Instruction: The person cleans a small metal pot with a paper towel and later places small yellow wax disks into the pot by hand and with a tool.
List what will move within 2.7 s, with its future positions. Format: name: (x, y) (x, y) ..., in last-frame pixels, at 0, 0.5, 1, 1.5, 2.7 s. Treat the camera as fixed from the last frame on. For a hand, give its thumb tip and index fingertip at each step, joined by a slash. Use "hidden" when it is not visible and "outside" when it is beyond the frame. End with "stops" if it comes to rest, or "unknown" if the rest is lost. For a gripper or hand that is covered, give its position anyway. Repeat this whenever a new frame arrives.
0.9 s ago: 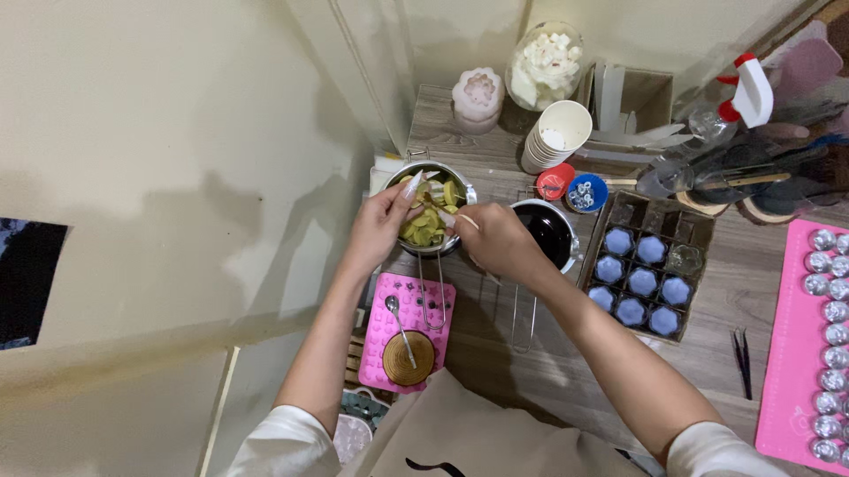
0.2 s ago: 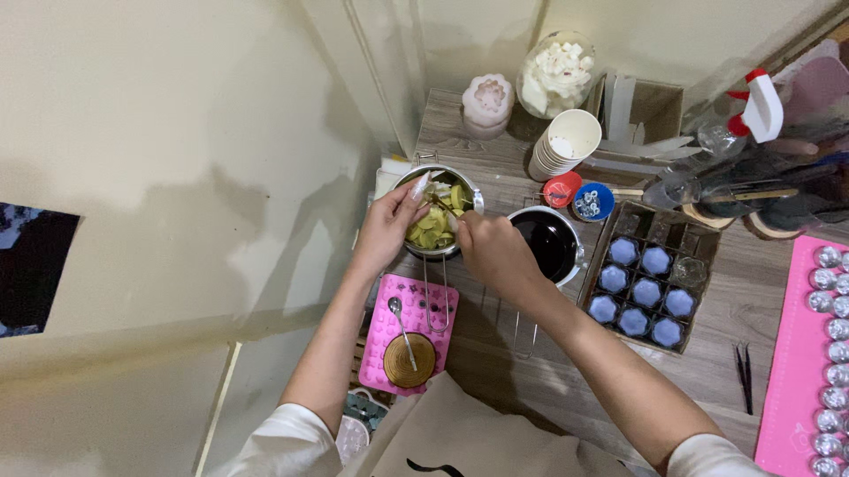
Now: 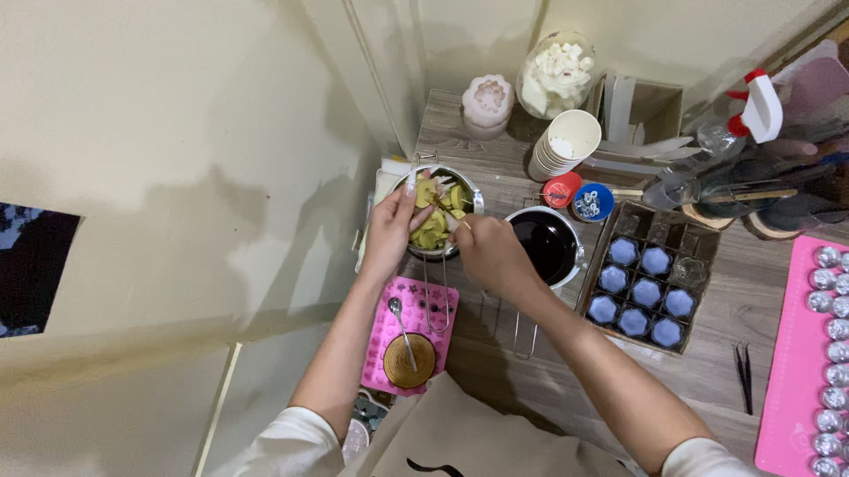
thin wooden stick tool: (451, 215) (439, 204) stops
right hand: (461, 221)/(461, 236) (452, 222)/(458, 236) (439, 226)/(447, 236) (439, 226)/(444, 229) (451, 213)/(453, 216)

